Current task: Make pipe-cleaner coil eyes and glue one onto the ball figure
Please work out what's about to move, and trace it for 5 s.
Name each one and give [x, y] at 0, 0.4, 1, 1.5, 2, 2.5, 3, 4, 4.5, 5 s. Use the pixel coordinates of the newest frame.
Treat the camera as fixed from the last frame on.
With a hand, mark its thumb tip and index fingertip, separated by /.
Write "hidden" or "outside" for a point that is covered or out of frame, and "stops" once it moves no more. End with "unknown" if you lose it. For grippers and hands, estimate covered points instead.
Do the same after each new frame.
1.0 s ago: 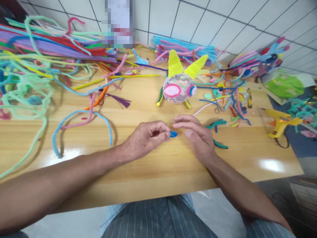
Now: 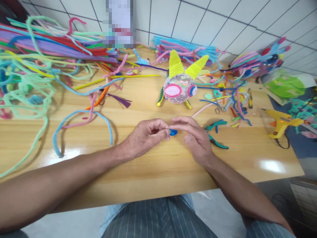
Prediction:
right hand: [184, 137]/[169, 128] [184, 137]/[169, 127] [184, 136]/[169, 129] [181, 141]/[168, 130] [187, 128]/[168, 127] [186, 134]/[170, 129] [187, 134]/[169, 129] [186, 131]/[171, 129] [175, 130]/[176, 130] [174, 134]/[168, 131]

